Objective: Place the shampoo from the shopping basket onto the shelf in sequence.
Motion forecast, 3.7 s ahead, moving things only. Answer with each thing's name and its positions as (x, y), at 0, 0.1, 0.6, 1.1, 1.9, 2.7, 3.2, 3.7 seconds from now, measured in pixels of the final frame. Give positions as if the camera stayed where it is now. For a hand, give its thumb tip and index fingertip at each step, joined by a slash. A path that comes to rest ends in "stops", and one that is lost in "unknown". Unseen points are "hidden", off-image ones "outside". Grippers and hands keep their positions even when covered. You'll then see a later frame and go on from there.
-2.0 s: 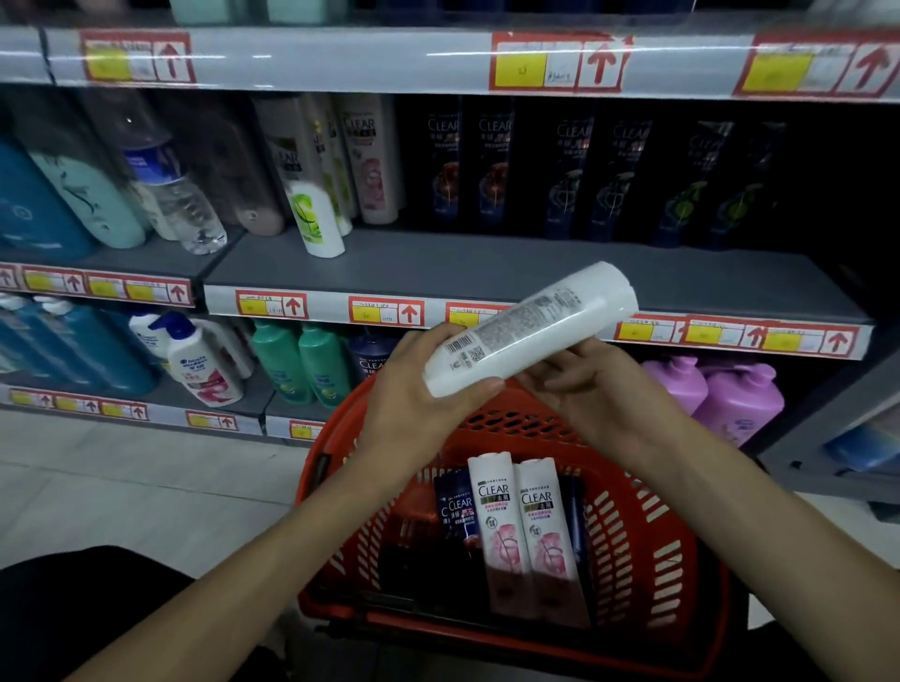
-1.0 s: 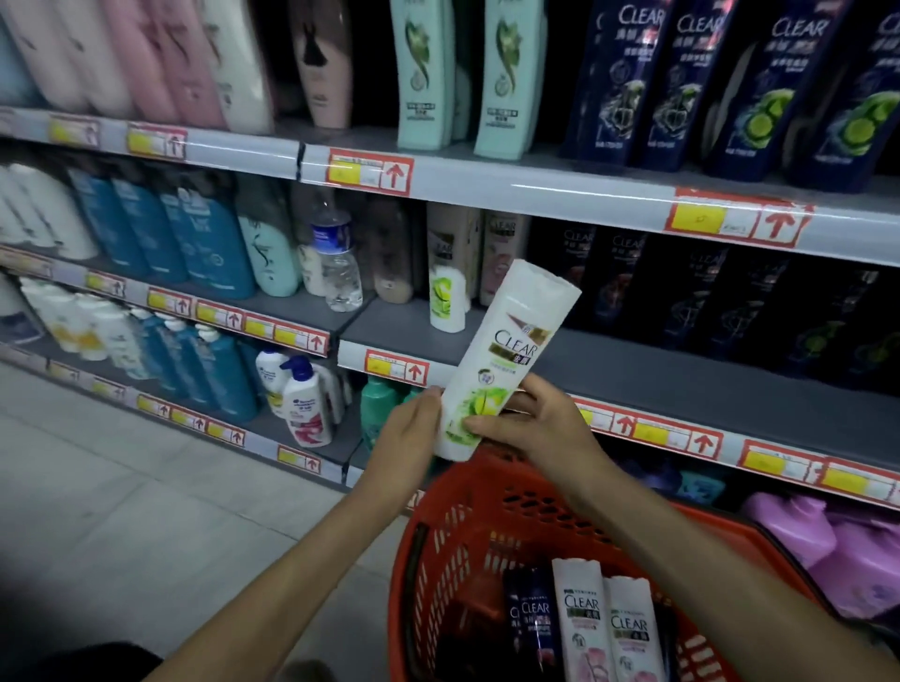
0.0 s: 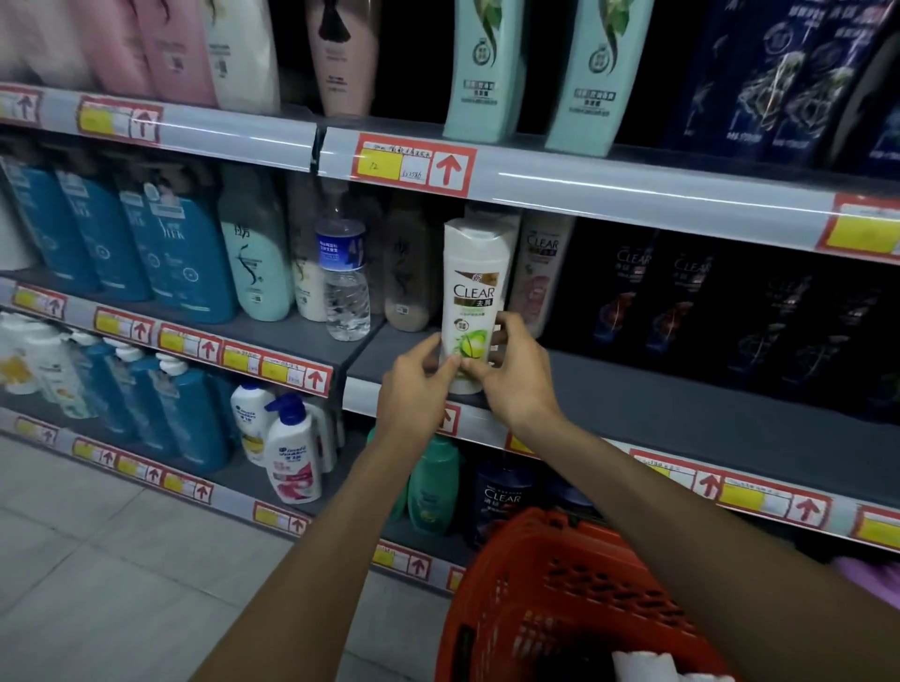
white Clear shampoo bottle with pink label: (643, 667) (643, 667) (643, 667) (643, 667) (643, 667) outside outside outside
left hand: (460, 353)/(453, 331) (459, 361)/(451, 331) (476, 422)/(460, 338) (651, 476)/(598, 361) outside/(663, 654) outside outside outside
right hand: (462, 364)/(484, 324) (460, 366)/(483, 329) (534, 430)/(551, 358) (739, 566)/(716, 402) outside outside outside outside

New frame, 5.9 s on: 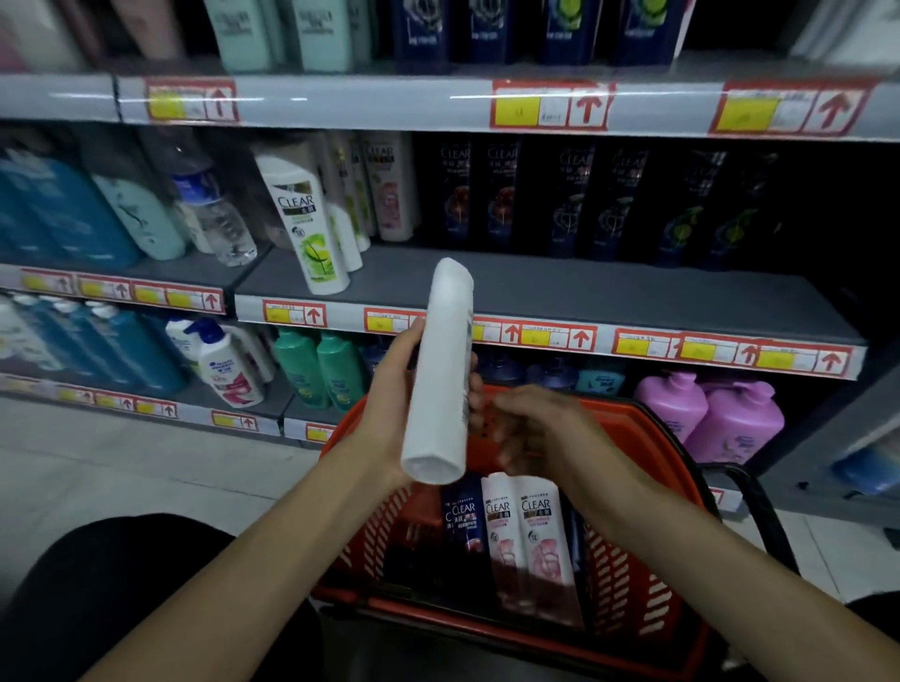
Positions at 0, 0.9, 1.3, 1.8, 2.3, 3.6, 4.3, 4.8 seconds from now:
white Clear shampoo bottle with pink label: (440, 371) (386, 212) (383, 195) (379, 186) (385, 199) stops
white Clear shampoo bottle with pink label: (546, 548) (546, 548) (546, 548) (546, 548) (546, 548) (546, 548) (535, 530) (532, 416)
left hand: (432, 318)/(471, 359) (391, 228)/(391, 223) (390, 262)/(376, 224) (390, 273)/(368, 229) (388, 289)/(381, 243) (480, 540)/(483, 466) (475, 506)/(473, 480) (505, 402)/(528, 434)
right hand: (490, 399)/(488, 418) (387, 285)/(396, 257) (385, 249)/(399, 229) (383, 236)/(404, 223) (429, 279)/(438, 230) (542, 573)/(557, 519) (523, 550)/(549, 545) (524, 441)/(543, 409)

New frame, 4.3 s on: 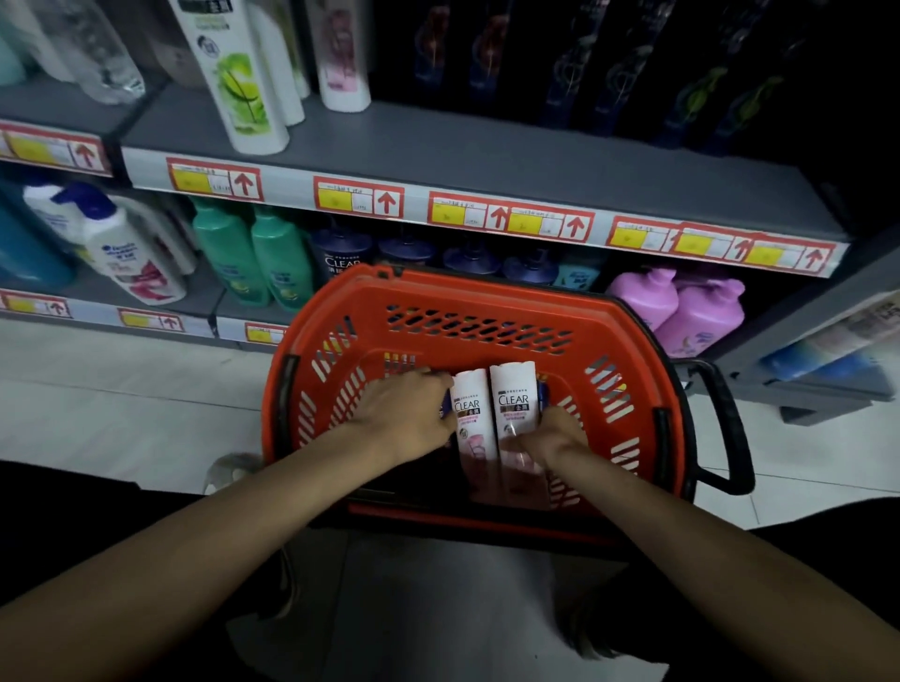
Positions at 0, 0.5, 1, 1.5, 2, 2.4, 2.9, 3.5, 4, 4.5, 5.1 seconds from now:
white Clear shampoo bottle with pink label: (519, 429) (543, 321) (523, 302) (514, 261) (480, 217) (430, 196) (366, 151) (349, 41) outside (333, 21) (333, 21)
left hand: (458, 409)/(453, 382) (499, 298)/(517, 333) (522, 292)/(531, 307) (533, 290)/(489, 261) (479, 219)/(473, 233) (414, 172)/(442, 209) (338, 159)/(363, 156) (328, 116)/(321, 52) (327, 98)/(302, 38) (347, 159)/(330, 95) (446, 299)/(423, 250)
right hand: (498, 446)/(521, 439) (525, 341)/(542, 306) (533, 319)/(515, 305) (523, 324)/(507, 299) (485, 274)/(483, 246) (436, 235)/(428, 228) (363, 210)/(373, 177) (343, 103)/(361, 69) (320, 72)/(361, 63) (370, 141)/(376, 94) (527, 353)/(522, 271)

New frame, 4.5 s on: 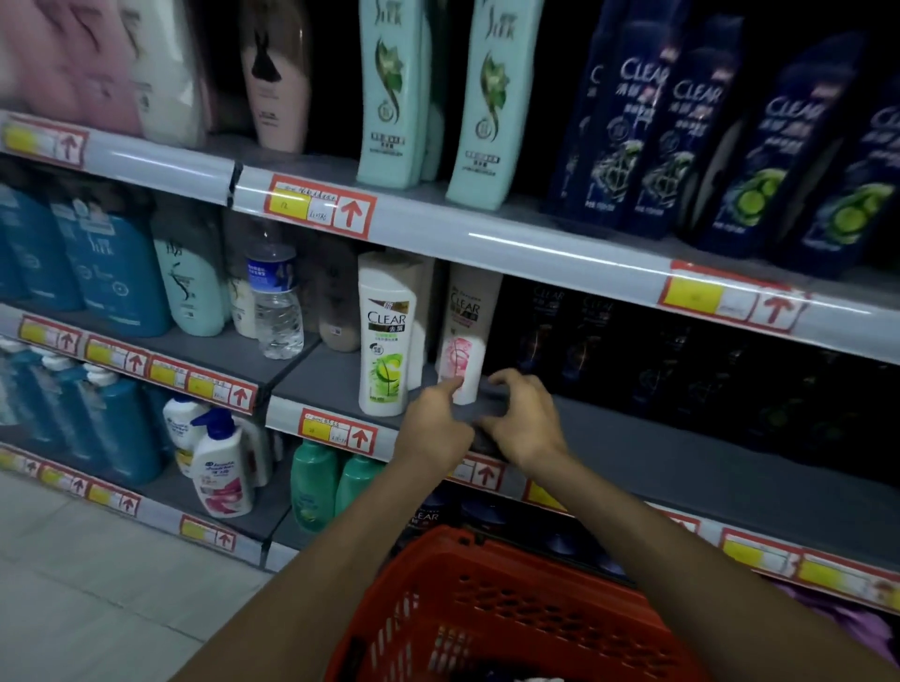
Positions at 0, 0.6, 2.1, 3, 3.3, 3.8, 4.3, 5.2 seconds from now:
white Clear shampoo bottle with pink label: outside outside outside (694, 663) (724, 657) (687, 599) (588, 545) (478, 364)
left hand: (460, 436)/(452, 378) (575, 645)/(535, 555) outside (643, 612)/(678, 640) (707, 628)/(734, 646) (726, 652)/(645, 585) (592, 524)/(593, 535) (456, 413)/(466, 359)
right hand: (480, 420)/(490, 383) outside/(645, 601) outside outside/(698, 632) outside/(708, 634) outside/(683, 596) (614, 625)/(607, 576) (456, 431)/(481, 389)

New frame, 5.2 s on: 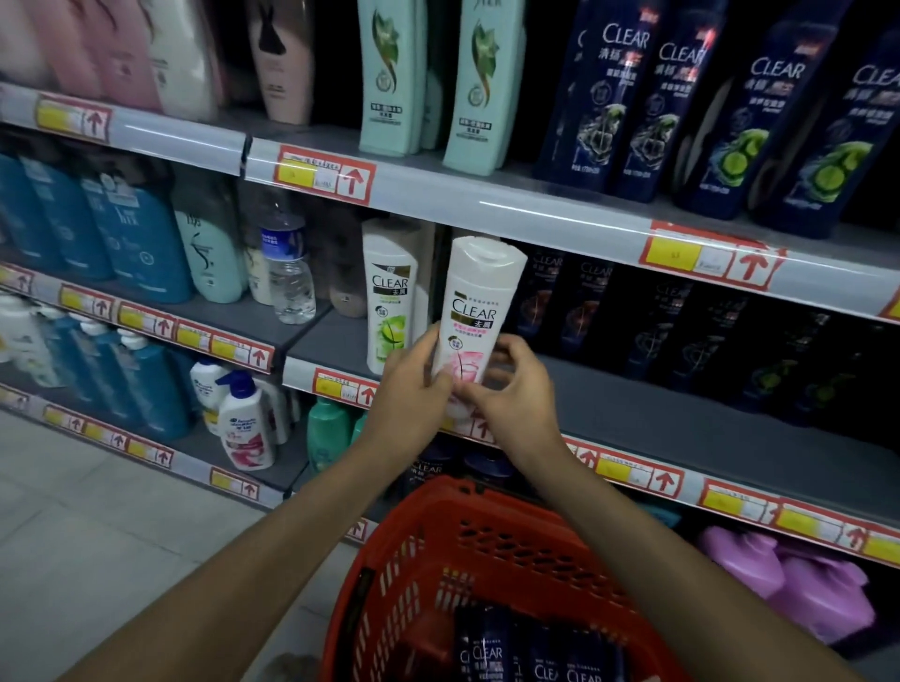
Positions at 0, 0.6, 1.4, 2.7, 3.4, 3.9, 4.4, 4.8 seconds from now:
white Clear shampoo bottle with pink label: (474, 323) (464, 304) (455, 313) stops
dark blue Clear shampoo bottle with red emblem: (586, 661) (586, 661) (586, 661) outside (598, 678) (611, 625) (577, 548) (586, 502)
left hand: (452, 367)/(462, 318) (449, 372)/(459, 317) (542, 487)/(517, 427) (547, 647)/(539, 610) (521, 620)/(514, 599) (614, 592)/(596, 592) (568, 507)/(609, 559) (572, 467)/(618, 507)
right hand: (453, 384)/(476, 347) (450, 358)/(475, 321) (567, 508)/(585, 431) outside outside (588, 651)/(623, 610) (640, 596)/(627, 560) (623, 573)/(632, 540)

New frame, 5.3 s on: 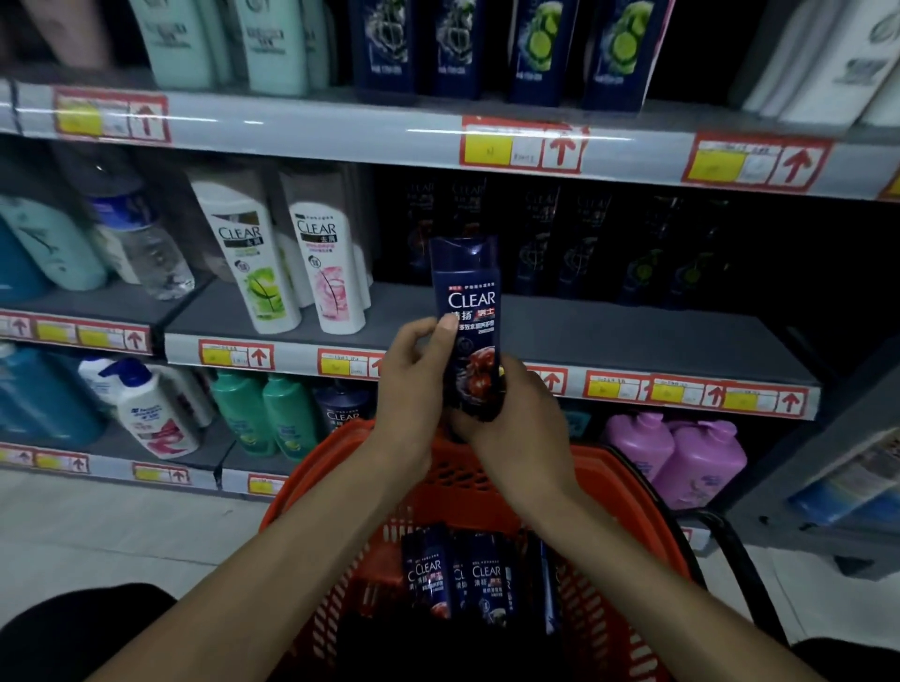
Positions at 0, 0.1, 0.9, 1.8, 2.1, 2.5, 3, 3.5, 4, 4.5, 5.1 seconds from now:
dark blue Clear shampoo bottle with red emblem: (470, 326) (468, 309) (479, 240) (467, 249) stops
dark blue Clear shampoo bottle with red emblem: (433, 582) (433, 582) (433, 582) (433, 582) (433, 582) (433, 582) (441, 576) (443, 567) (461, 565) (470, 476) (482, 456)
left hand: (453, 323)/(459, 333) (450, 307)/(449, 313) (467, 276)/(446, 249) (459, 308)/(445, 273) (460, 343)/(450, 298) (464, 483)/(452, 406) (444, 614)/(441, 544) (469, 562)/(412, 520) (489, 567)/(437, 525) (514, 469)/(457, 422) (486, 394)/(485, 414)
right hand: (444, 408)/(476, 358) (435, 387)/(470, 345) (462, 276)/(484, 275) (483, 307)/(502, 267) (487, 356)/(527, 287) (514, 545)/(522, 429) (573, 676)/(547, 630) (548, 666)/(530, 602) (545, 642)/(524, 580) (456, 572)/(475, 522) (467, 503)/(484, 463)

